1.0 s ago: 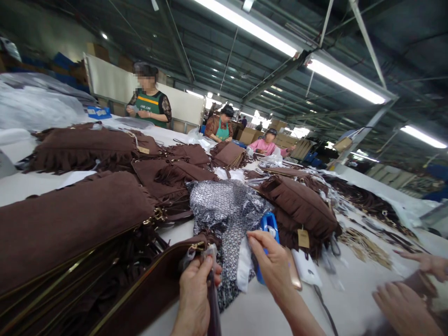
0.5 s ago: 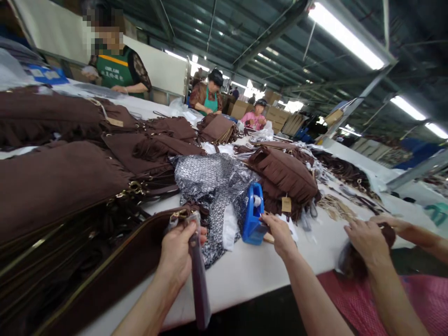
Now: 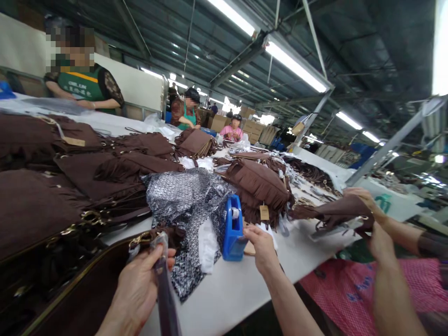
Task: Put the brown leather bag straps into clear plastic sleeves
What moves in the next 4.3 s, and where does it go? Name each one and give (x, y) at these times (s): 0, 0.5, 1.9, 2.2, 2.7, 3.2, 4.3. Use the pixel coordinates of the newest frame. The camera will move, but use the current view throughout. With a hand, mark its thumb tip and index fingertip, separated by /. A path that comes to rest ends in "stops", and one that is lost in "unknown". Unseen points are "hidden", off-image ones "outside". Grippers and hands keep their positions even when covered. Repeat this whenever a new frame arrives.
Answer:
brown bag strap in clear plastic sleeve: (165, 289) (162, 284) (170, 283) (172, 285) (182, 291) (193, 292) (195, 298)
left hand: (165, 249)/(167, 245) (166, 250)/(165, 247) (161, 240)/(169, 240) (163, 241)/(170, 242) (173, 247)/(175, 248) (180, 252)/(183, 256) (186, 257)/(187, 257)
right hand: (245, 230)/(245, 235) (239, 259)/(240, 267) (176, 234)/(174, 241) (180, 229)/(176, 234) (172, 247)/(172, 242) (173, 255)/(178, 248) (182, 256)/(182, 252)

